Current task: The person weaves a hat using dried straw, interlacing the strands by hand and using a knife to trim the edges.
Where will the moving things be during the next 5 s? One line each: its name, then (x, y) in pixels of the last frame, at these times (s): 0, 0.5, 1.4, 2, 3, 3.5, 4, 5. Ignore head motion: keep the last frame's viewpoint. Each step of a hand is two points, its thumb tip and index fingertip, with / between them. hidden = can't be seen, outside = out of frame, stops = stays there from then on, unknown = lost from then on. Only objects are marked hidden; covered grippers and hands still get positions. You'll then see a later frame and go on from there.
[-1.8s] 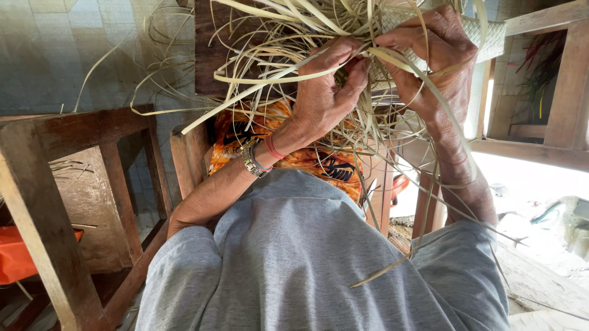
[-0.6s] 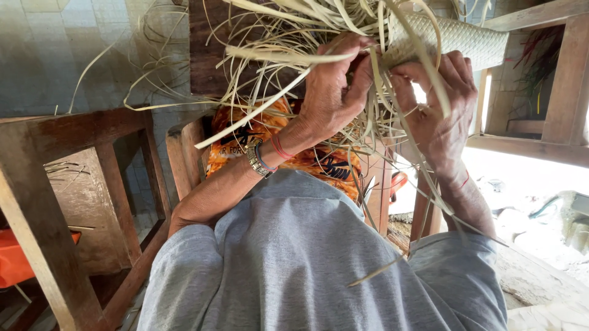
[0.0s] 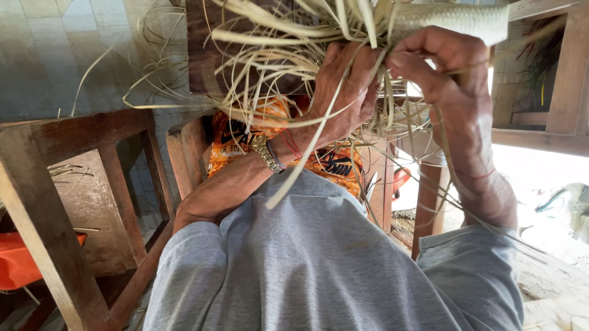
partly woven straw hat: (391, 26) (382, 27) (401, 31) (409, 23) (390, 31) (393, 34) (386, 34) (360, 38)
left hand: (372, 72)/(384, 45) (362, 60)/(372, 42) (376, 52)/(385, 42) (390, 58)/(394, 59) (368, 70)/(382, 58) (369, 64)/(370, 68) (361, 35)/(351, 56) (350, 52)/(355, 65)
right hand: (395, 55)/(390, 62) (376, 48)/(380, 41) (394, 63)/(393, 68) (398, 52)/(397, 53) (377, 49)/(388, 48) (380, 111)/(388, 87) (542, 75)/(490, 72) (350, 44)/(358, 44)

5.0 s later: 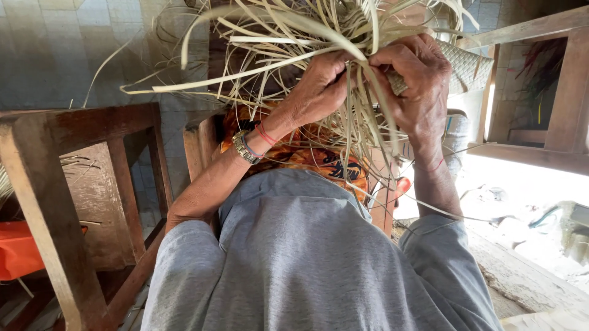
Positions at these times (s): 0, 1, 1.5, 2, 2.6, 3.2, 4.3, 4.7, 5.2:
partly woven straw hat: (377, 55) (377, 63) (384, 61) (381, 55) (380, 55) (376, 63) (372, 72) (370, 75) (369, 79)
left hand: (367, 69)/(371, 81) (352, 79)/(344, 77) (306, 94)/(305, 70) (317, 113)/(306, 121) (314, 59)/(311, 74) (313, 102)/(319, 126) (311, 86)/(317, 80) (335, 108)/(336, 80) (341, 81)/(333, 99)
right hand: (368, 60)/(375, 61) (408, 112)/(430, 80) (398, 68)/(409, 40) (399, 66)/(407, 42) (392, 64)/(403, 45) (397, 68)/(404, 45) (391, 70)/(395, 43) (389, 67)/(396, 43) (375, 94)/(402, 53)

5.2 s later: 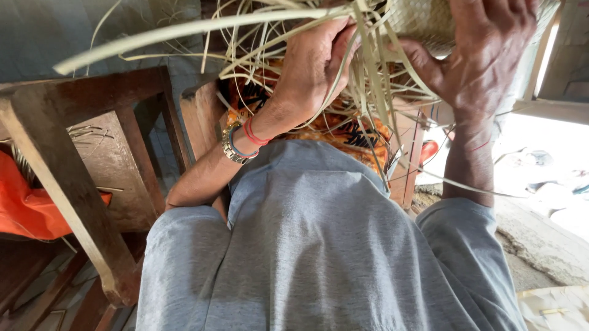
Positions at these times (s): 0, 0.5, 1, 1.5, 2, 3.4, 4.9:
partly woven straw hat: (396, 23) (360, 59) (341, 65) (346, 71) (332, 59) (348, 78) (357, 75)
left hand: (357, 28)/(348, 54) (376, 105)/(378, 102) (337, 90)/(334, 84) (333, 91)/(343, 78) (322, 99)/(338, 72) (334, 103)/(338, 104) (331, 104)/(338, 101)
right hand: (402, 44)/outside (397, 115)/(421, 79) (352, 94)/(369, 59) (379, 110)/(378, 93) (360, 97)/(351, 73) (354, 124)/(358, 123) (362, 109)/(354, 105)

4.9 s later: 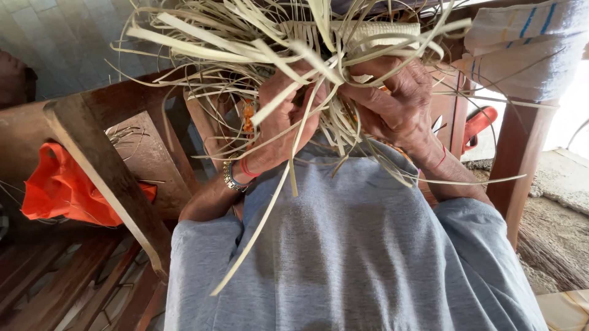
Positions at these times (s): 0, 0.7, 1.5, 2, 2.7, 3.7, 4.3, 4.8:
partly woven straw hat: (341, 48) (344, 48) (328, 42) (336, 46) (341, 46) (314, 43) (311, 57) (317, 53)
left hand: (319, 85)/(325, 81) (339, 83)/(337, 70) (329, 69)/(322, 68) (324, 74)/(329, 64) (334, 83)/(340, 66) (310, 74)/(317, 64) (316, 77)/(315, 66) (307, 69)/(315, 63)
right hand: (348, 87)/(339, 84) (366, 96)/(362, 90) (338, 69)/(330, 58) (350, 85)/(345, 86) (358, 83)/(356, 76) (356, 52)/(354, 24) (333, 47)/(320, 43) (347, 115)/(340, 114)

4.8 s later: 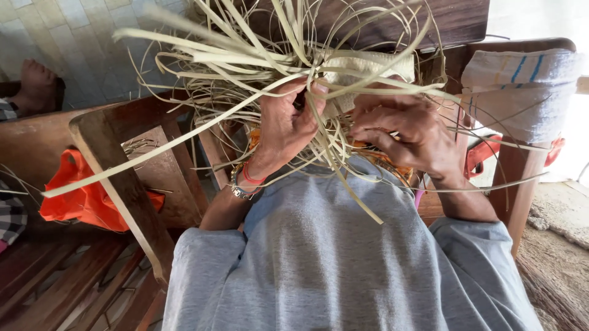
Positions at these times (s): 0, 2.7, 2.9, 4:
partly woven straw hat: (331, 75) (342, 63) (341, 65) (333, 68)
left hand: (321, 89)/(329, 84) (316, 50)/(299, 75) (313, 55)/(300, 81) outside
right hand: (357, 134)/(351, 133) (512, 203)/(481, 140) (340, 129)/(361, 88) (327, 100)/(333, 103)

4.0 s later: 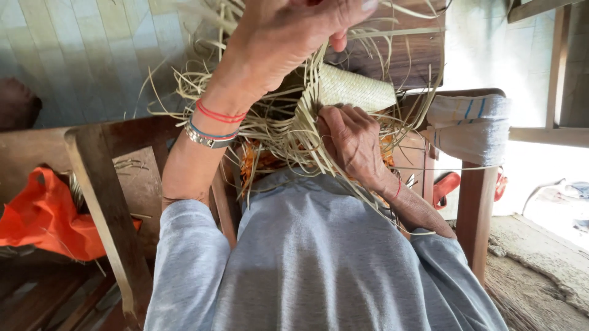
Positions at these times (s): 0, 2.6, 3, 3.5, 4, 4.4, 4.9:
partly woven straw hat: (322, 97) (358, 110) (358, 110) (354, 112) (345, 114) (348, 105) (346, 101)
small knife with purple handle: (408, 186) (430, 224) (445, 212) (441, 206) (465, 239) (438, 217) (404, 186)
right hand: (320, 117)/(325, 121) (427, 228)/(426, 228) (446, 217)/(447, 235) (440, 210)/(450, 229) (469, 242)/(488, 254) (447, 226)/(456, 231) (412, 195)/(419, 204)

